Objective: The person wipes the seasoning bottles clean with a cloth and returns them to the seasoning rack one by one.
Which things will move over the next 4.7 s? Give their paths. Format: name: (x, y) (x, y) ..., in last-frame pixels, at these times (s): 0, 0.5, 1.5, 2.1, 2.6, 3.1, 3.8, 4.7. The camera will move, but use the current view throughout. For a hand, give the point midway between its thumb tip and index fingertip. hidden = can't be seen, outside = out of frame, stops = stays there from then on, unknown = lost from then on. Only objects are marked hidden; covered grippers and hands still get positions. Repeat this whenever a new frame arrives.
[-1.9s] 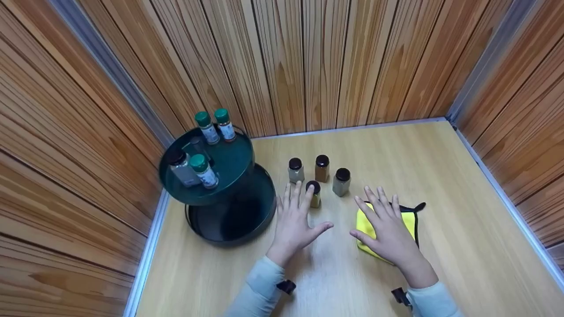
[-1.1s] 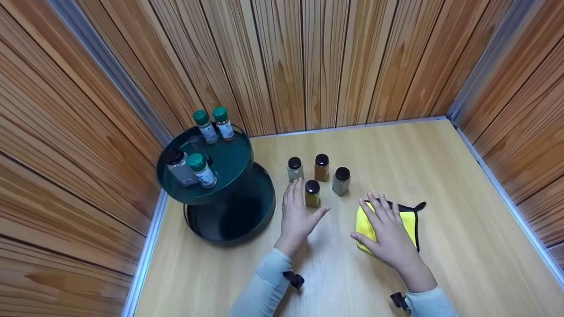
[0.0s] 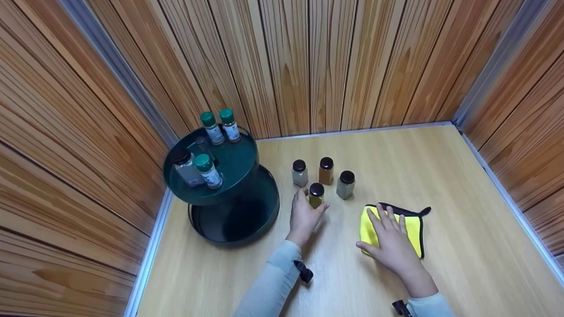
black-capped bottle of yellow seasoning: (316, 195) (316, 195) (323, 212) (327, 230) stops
yellow cloth with black trim: (393, 231) (393, 231) (393, 231) (393, 231) (393, 231) (393, 231) (392, 229) (365, 225)
left hand: (322, 196) (323, 196) (329, 213) (335, 231) stops
right hand: (367, 228) (367, 231) (370, 234) (369, 237) (368, 243) (368, 242) (376, 231) (377, 218)

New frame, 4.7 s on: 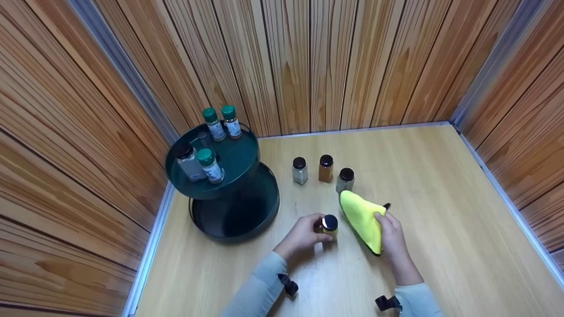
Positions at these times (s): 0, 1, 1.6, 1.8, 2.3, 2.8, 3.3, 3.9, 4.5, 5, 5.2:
yellow cloth with black trim: (364, 220) (340, 214) (336, 218) (335, 215) (334, 218) (336, 218) (333, 216) (346, 227) (350, 222) (348, 224) (349, 219)
right hand: (376, 214) (323, 223) (340, 221) (332, 215) (333, 230) (338, 217) (331, 229) (354, 224) (359, 215) stops

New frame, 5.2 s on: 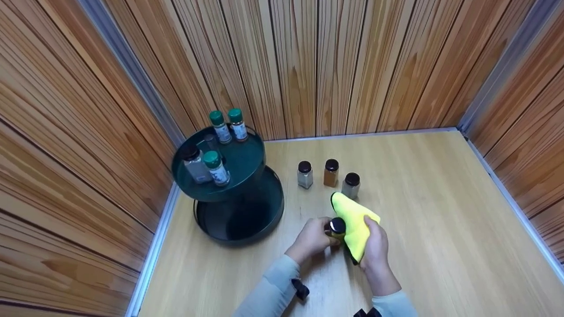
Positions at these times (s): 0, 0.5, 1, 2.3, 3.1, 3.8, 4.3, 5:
yellow cloth with black trim: (355, 225) (351, 229) (352, 230) (366, 222) (357, 222) (351, 230) stops
right hand: (366, 218) (361, 223) (362, 225) (381, 215) (369, 215) (359, 222) (361, 227) (361, 228)

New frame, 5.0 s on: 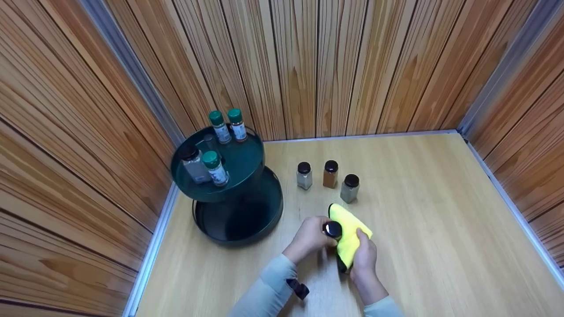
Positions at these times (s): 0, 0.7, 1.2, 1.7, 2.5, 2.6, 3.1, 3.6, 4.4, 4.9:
yellow cloth with black trim: (349, 233) (358, 228) (363, 226) (358, 223) (351, 231) (353, 228) (349, 233) (356, 226) (363, 223) (355, 222)
right hand: (360, 229) (371, 220) (376, 219) (370, 216) (361, 222) (364, 218) (357, 226) (369, 217) (377, 216) (366, 215)

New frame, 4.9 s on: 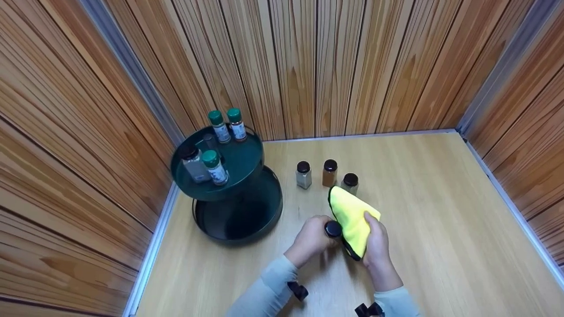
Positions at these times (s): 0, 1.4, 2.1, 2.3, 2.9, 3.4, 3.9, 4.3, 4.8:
black-capped bottle of yellow seasoning: (333, 231) (332, 231) (331, 231) (331, 231) (326, 226) (326, 220) (330, 216) stops
left hand: (339, 236) (338, 236) (339, 235) (339, 236) (337, 231) (337, 222) (335, 216) (329, 211) (332, 212)
right hand: (365, 213) (361, 218) (359, 220) (361, 219) (359, 223) (356, 221) (360, 217) (363, 219) (364, 207)

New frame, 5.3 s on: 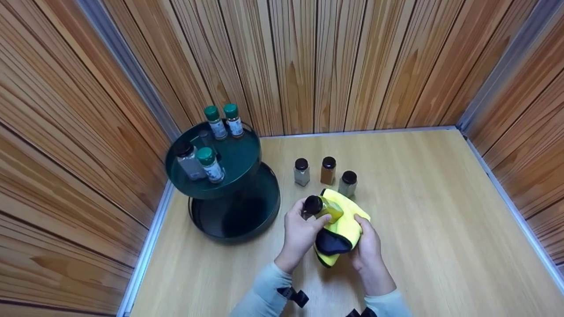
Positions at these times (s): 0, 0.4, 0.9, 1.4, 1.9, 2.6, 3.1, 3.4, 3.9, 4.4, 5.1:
black-capped bottle of yellow seasoning: (323, 209) (325, 213) (323, 211) (320, 212) (309, 214) (276, 210) (255, 207) (239, 205) (222, 207) (214, 205) (213, 206)
yellow cloth with black trim: (341, 226) (352, 220) (341, 227) (348, 230) (348, 227) (351, 228) (354, 228) (356, 228) stops
left hand: (329, 208) (331, 214) (330, 211) (326, 211) (316, 215) (282, 208) (261, 204) (246, 202) (225, 201) (219, 199) (215, 197)
right hand: (356, 213) (366, 213) (357, 216) (363, 218) (359, 221) (363, 222) (366, 223) (367, 223) stops

